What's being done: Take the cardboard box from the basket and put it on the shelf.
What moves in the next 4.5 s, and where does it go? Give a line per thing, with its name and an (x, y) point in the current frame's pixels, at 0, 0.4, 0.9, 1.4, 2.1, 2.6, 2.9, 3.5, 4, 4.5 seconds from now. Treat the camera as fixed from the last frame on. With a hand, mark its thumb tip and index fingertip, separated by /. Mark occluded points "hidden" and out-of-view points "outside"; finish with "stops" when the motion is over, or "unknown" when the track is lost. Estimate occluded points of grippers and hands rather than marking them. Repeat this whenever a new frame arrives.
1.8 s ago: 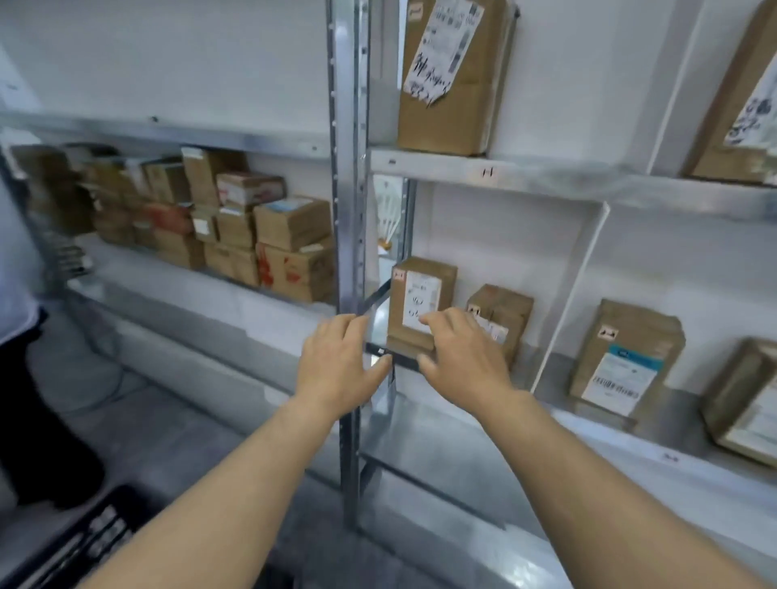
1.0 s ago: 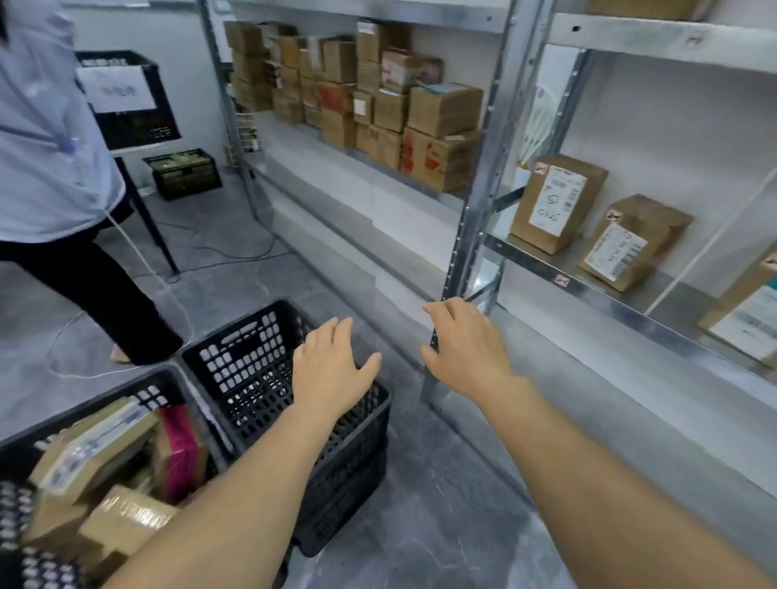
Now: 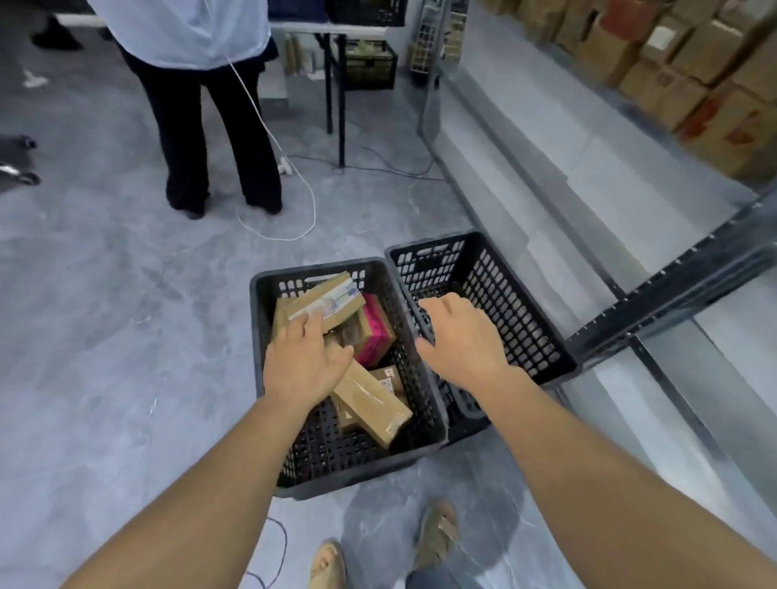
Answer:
tall cardboard box marked 7022: (369, 400) (369, 400) (359, 385) (338, 391) (293, 303) (334, 204) (447, 157) (718, 223) outside hidden
left hand: (350, 341)/(319, 305) (327, 359)/(297, 338) (365, 397)/(337, 394) (352, 392)/(334, 402) (278, 310)/(267, 307) (310, 245)/(304, 227) (419, 272)/(407, 207) (610, 333)/(604, 252) outside unknown
right hand: (416, 331)/(421, 295) (378, 327)/(378, 303) (376, 377)/(378, 360) (365, 404)/(354, 394) (331, 316)/(334, 275) (380, 290)/(379, 236) (469, 279)/(492, 198) (649, 374)/(742, 290) outside unknown

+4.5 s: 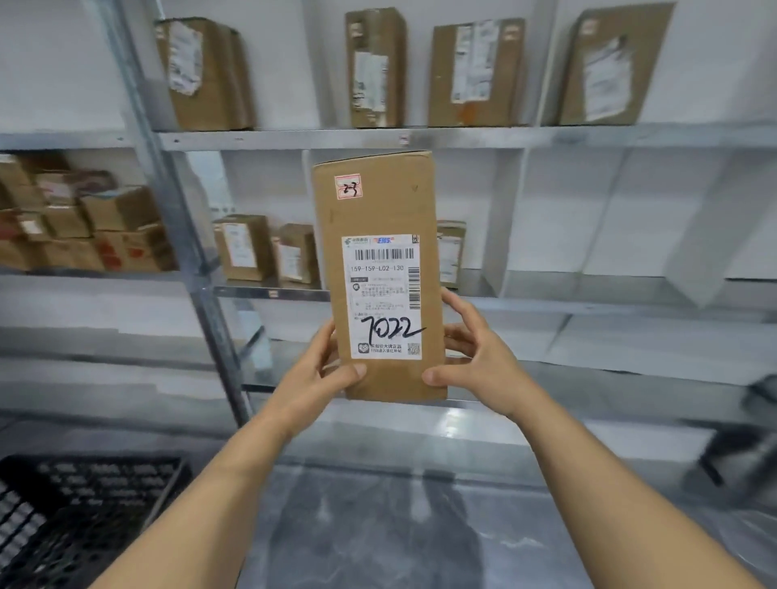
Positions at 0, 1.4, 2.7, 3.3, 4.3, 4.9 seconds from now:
tall cardboard box marked 7022: (381, 277) (601, 229) (545, 238) (549, 237) hidden hidden
left hand: (367, 371)/(354, 315) (545, 284)/(538, 254) (534, 274)/(519, 260) (542, 305)/(525, 285) (306, 410)/(263, 399) outside
right hand: (424, 379)/(435, 290) (603, 291)/(625, 247) (552, 289)/(550, 264) (569, 318)/(568, 299) (331, 378)/(318, 359) (50, 567)/(35, 534)

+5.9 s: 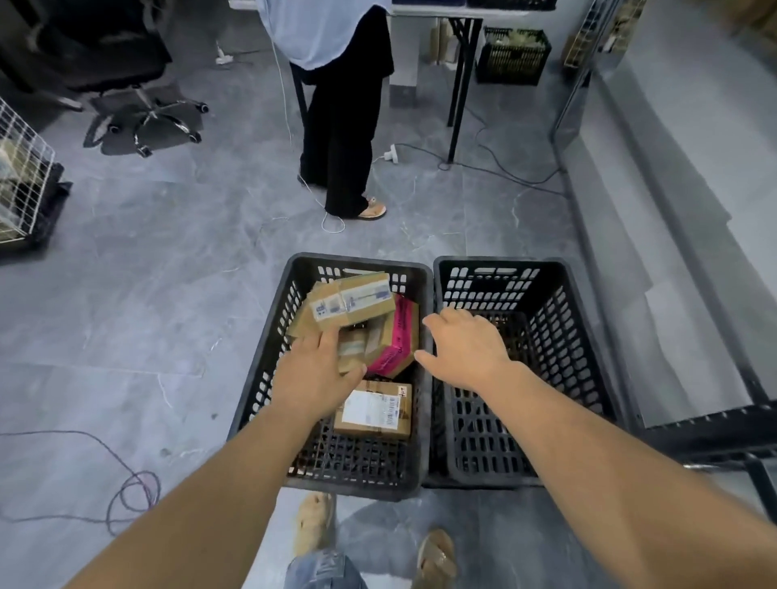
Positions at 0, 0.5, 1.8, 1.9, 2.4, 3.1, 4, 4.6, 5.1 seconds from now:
cardboard box with green print: (350, 300) (350, 300) (340, 264) (340, 255) (383, 224) (486, 230) outside outside hidden
left hand: (365, 359)/(338, 319) (309, 308)/(296, 288) (300, 231)/(310, 249) (306, 234)/(319, 245) (376, 219)/(338, 192) (452, 245)/(450, 222) outside/(772, 269) outside unknown
right hand: (412, 344)/(425, 315) (365, 314)/(382, 305) (347, 272)/(357, 265) (345, 261)/(357, 257) (368, 247)/(416, 198) (496, 276)/(549, 238) outside unknown

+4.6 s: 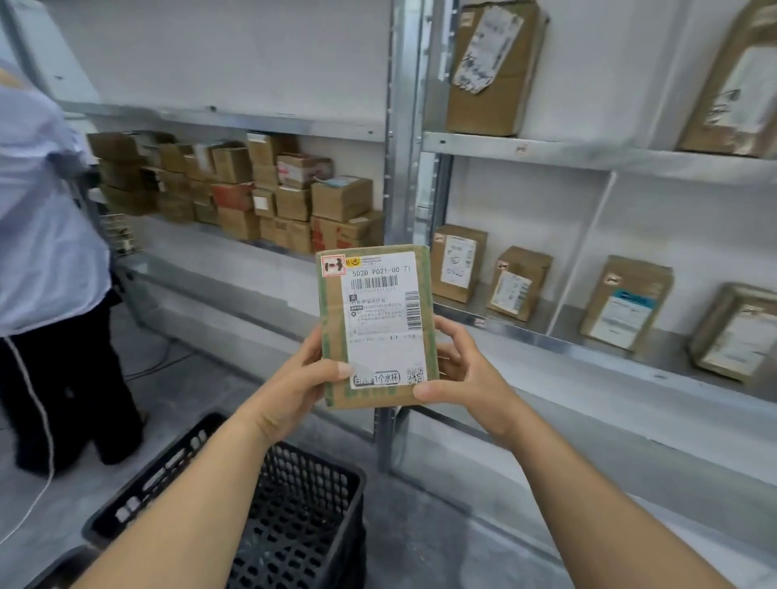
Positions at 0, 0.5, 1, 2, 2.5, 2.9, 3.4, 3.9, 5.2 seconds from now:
cardboard box with green print: (378, 327) (547, 365) outside hidden outside outside outside outside hidden
left hand: (356, 376)/(362, 322) (484, 386)/(468, 326) (661, 432)/(642, 337) outside outside outside outside outside outside
right hand: (416, 398)/(419, 320) (572, 463)/(604, 374) outside unknown

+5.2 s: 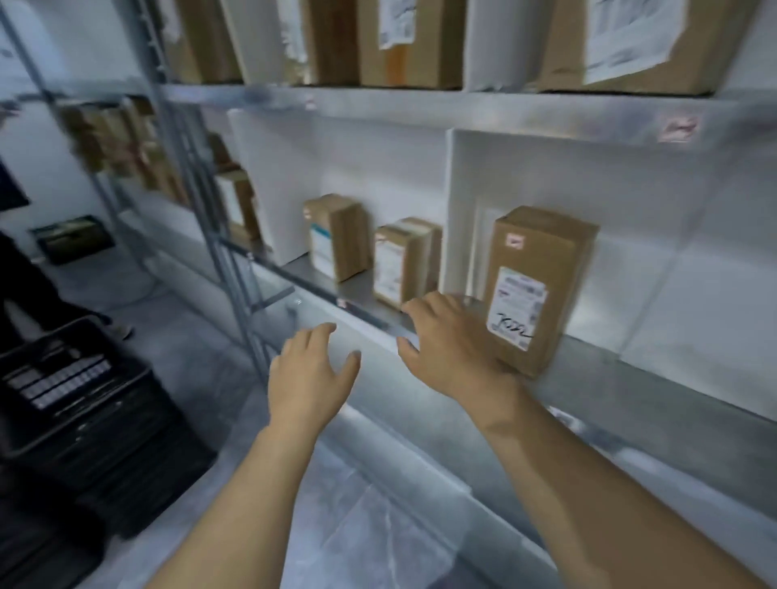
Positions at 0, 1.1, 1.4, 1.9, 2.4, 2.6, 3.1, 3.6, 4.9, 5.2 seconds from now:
left hand: (353, 345)/(329, 318) outside outside outside outside outside outside outside outside outside
right hand: (401, 335)/(408, 312) outside outside outside outside outside outside outside outside outside

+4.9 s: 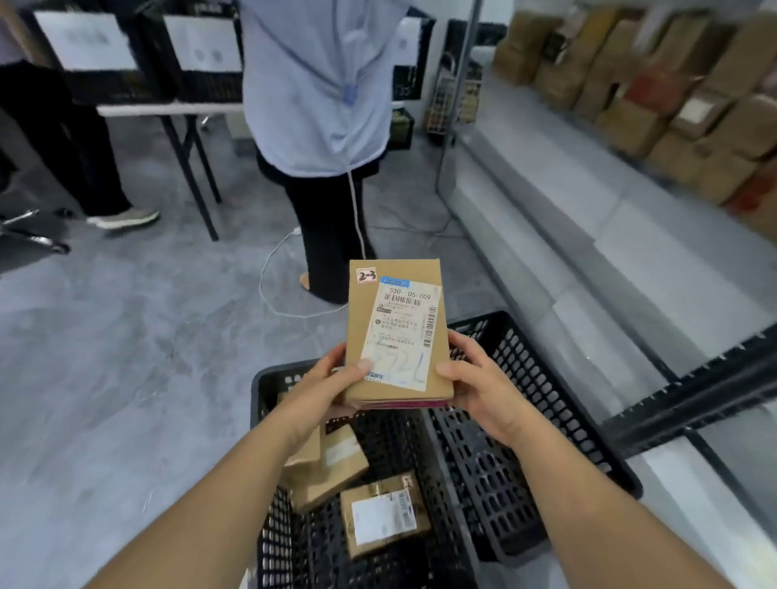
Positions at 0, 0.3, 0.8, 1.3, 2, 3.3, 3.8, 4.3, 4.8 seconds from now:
cardboard box with pink tape: (397, 333) (472, 309) outside outside hidden hidden hidden hidden hidden
left hand: (375, 365)/(362, 342) (442, 352)/(425, 307) outside/(739, 349) outside unknown
right hand: (433, 376)/(432, 335) (513, 393)/(521, 318) outside unknown

